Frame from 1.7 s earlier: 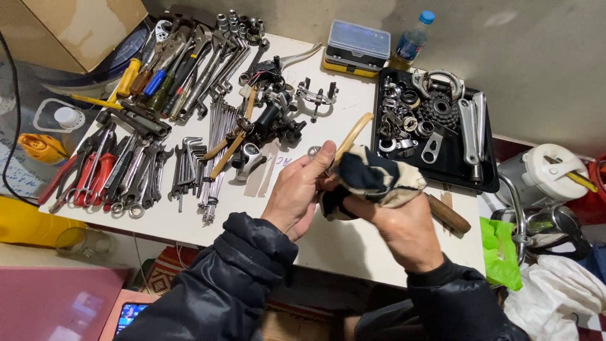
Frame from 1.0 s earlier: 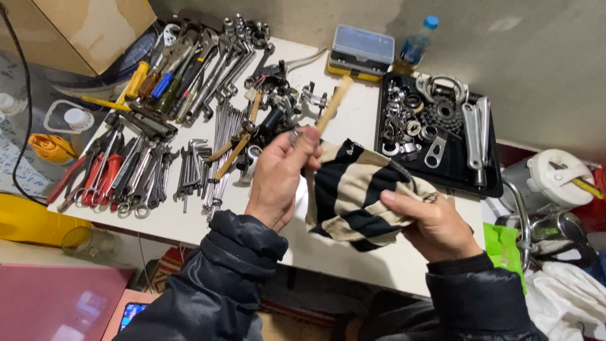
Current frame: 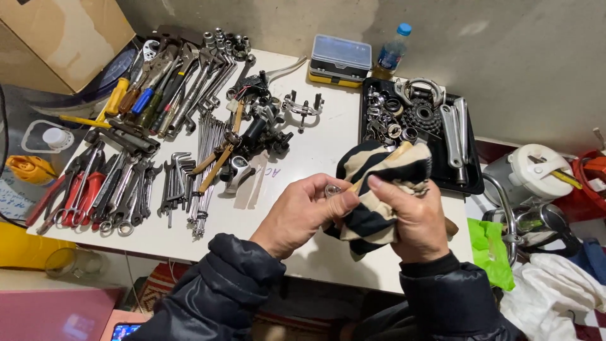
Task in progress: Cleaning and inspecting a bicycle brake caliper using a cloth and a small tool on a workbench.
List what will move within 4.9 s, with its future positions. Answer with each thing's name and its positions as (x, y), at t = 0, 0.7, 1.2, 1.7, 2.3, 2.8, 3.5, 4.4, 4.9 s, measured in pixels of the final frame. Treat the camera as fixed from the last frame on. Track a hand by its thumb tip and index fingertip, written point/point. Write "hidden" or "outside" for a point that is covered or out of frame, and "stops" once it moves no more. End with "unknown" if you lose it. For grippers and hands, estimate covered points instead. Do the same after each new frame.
tan brake lever with metal clamp: (358, 185) (360, 175) (354, 182) (353, 190) (344, 198) (352, 198) (343, 188) (350, 192) (345, 186)
black and cream striped cloth: (381, 192) (367, 205) (375, 196) (384, 194) (394, 184) (389, 188) (401, 175) (391, 177) (403, 172)
left hand: (361, 196)/(354, 193) (348, 186)/(348, 196) (359, 214)/(341, 184) (361, 220)/(344, 188) (369, 243)/(347, 193) (359, 208)/(350, 203) (340, 186)/(349, 203) (352, 189)/(359, 206) (338, 186)/(350, 200)
right hand: (367, 179)/(375, 164) (345, 191)/(349, 176) (362, 173)/(349, 176) (379, 163)/(376, 170) (387, 162)/(392, 154) (376, 171)/(382, 164) (408, 151)/(401, 135) (382, 161)/(392, 155) (429, 151)/(393, 137)

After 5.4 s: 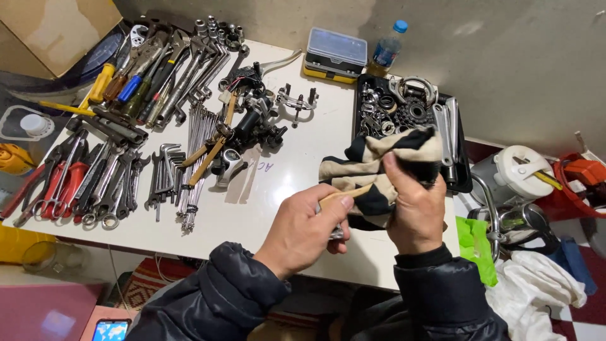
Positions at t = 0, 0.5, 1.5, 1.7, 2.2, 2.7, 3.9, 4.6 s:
tan brake lever with metal clamp: (341, 197) (345, 199) (334, 194) (318, 181) (338, 199) (330, 198) (334, 194) (335, 190)
black and cream striped cloth: (383, 176) (369, 193) (373, 199) (371, 198) (357, 213) (365, 201) (371, 158) (374, 178)
left hand: (352, 198)/(355, 213) (335, 203)/(339, 201) (332, 202)/(326, 202) (317, 187)/(315, 188) (326, 203)/(334, 203) (328, 188)/(331, 206) (332, 178)/(344, 199) (326, 182)/(341, 201)
right hand: (384, 153)/(393, 146) (360, 181)/(365, 186) (385, 157)/(373, 180) (400, 153)/(371, 180) (354, 179)/(357, 192) (375, 167)/(368, 183) (374, 160)/(372, 153) (401, 146)/(361, 153)

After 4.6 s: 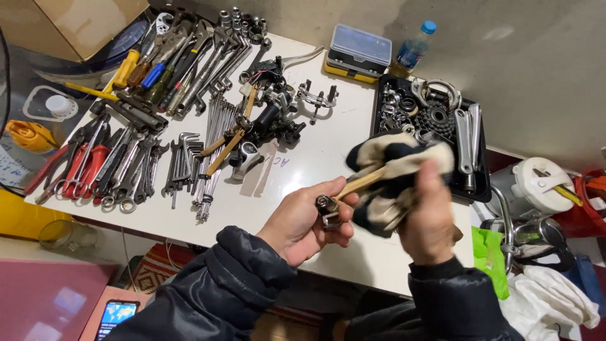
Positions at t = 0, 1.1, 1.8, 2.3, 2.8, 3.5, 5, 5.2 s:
tan brake lever with metal clamp: (350, 189) (357, 201) (360, 199) (358, 197) (355, 199) (357, 197) (347, 187) (347, 194)
black and cream striped cloth: (394, 178) (401, 208) (404, 191) (400, 187) (384, 196) (399, 186) (372, 201) (369, 199)
left hand: (341, 179)/(356, 200) (354, 191)/(363, 208) (357, 188)/(368, 209) (356, 184)/(369, 204) (356, 182)/(367, 206) (354, 184)/(364, 207) (346, 169)/(363, 171) (348, 183)/(359, 182)
right hand: (424, 146)/(381, 152) (425, 151)/(408, 163) (407, 150)/(395, 160) (397, 155)/(395, 153) (364, 178)/(373, 174) (405, 158)/(402, 158) (372, 188)/(370, 183) (366, 180)/(374, 157)

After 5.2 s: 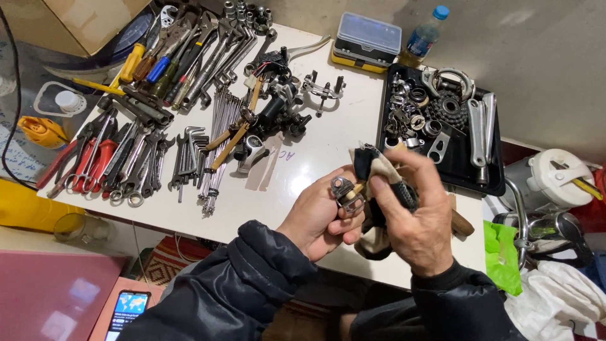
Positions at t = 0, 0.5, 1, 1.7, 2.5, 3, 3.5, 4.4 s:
tan brake lever with metal clamp: (356, 189) (363, 188) (358, 178) (363, 174) (366, 177) (356, 183) (363, 186) (337, 163)
black and cream striped cloth: (379, 194) (390, 188) (363, 204) (371, 209) (373, 206) (382, 201) (388, 199) (368, 213)
left hand: (357, 178)/(369, 177) (359, 174)/(374, 176) (347, 179)/(359, 183) (352, 162)/(367, 179) (355, 169)/(375, 180) (353, 160)/(367, 182) (362, 164)/(373, 177) (347, 156)/(354, 172)
right hand: (376, 175)/(384, 151) (391, 162)/(393, 159) (348, 186)/(353, 182) (357, 193)/(351, 181) (364, 196)/(358, 184) (378, 187)/(375, 167) (387, 175)/(387, 161) (356, 200)/(351, 180)

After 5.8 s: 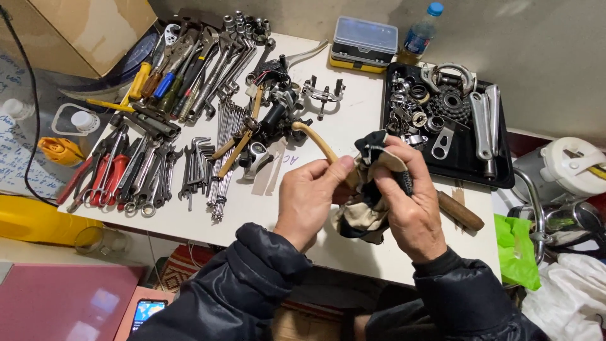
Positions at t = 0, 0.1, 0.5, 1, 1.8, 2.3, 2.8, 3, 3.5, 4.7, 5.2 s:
tan brake lever with metal clamp: (334, 159) (334, 159) (322, 157) (333, 164) (340, 170) (344, 176) (340, 174) (350, 178) (337, 172) (353, 185) (343, 178)
black and cream striped cloth: (369, 189) (373, 185) (362, 199) (389, 198) (388, 197) (377, 212) (374, 203) (384, 205) (386, 211) (388, 216) (394, 215)
left hand: (355, 153)/(352, 173) (353, 152)/(352, 172) (334, 152)/(336, 163) (355, 162)/(349, 154) (369, 170)/(367, 158) (374, 172)/(372, 164) (372, 167)/(370, 158) (384, 176)/(377, 164) (363, 167)/(362, 160) (386, 184)/(379, 174) (376, 175)/(375, 167)
right hand: (382, 168)/(383, 151) (388, 161)/(389, 153) (362, 185)/(361, 176) (390, 169)/(392, 155) (396, 164)/(407, 152) (372, 179)/(381, 163) (377, 173)/(384, 156) (383, 176)/(394, 165) (383, 181)/(390, 163) (376, 185)/(386, 167) (390, 190)/(393, 164)

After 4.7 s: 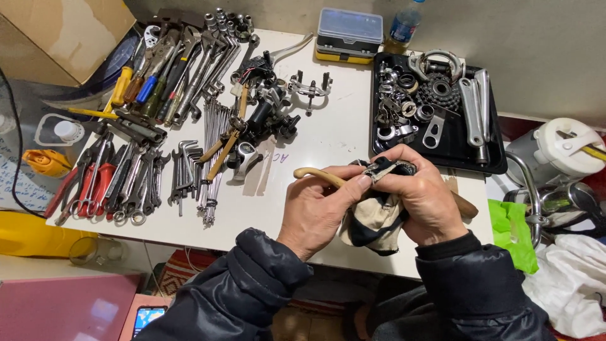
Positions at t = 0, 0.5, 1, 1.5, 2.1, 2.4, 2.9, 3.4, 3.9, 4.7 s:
tan brake lever with metal clamp: (339, 182) (329, 176) (331, 179) (338, 184) (324, 170) (329, 175) (331, 173) (341, 187) (340, 175) (347, 181)
black and cream striped cloth: (377, 210) (382, 210) (376, 213) (383, 214) (381, 211) (377, 217) (377, 211) (382, 212) (384, 198) (368, 207)
left hand: (371, 179)/(364, 169) (361, 171)/(361, 162) (361, 175)/(359, 166) (372, 183)/(369, 171) (350, 161)/(351, 156) (357, 171)/(355, 164) (335, 162)/(313, 144) (333, 188)/(332, 163) (337, 182)/(342, 146) (349, 193)/(359, 154)
right hand: (362, 180)/(372, 161) (376, 185)/(379, 158) (366, 178)/(376, 166) (374, 186)/(383, 170) (375, 180)/(378, 166) (365, 181)/(366, 165) (370, 181)/(373, 159) (366, 184)/(374, 158) (388, 161)/(394, 147) (350, 185)/(366, 157)

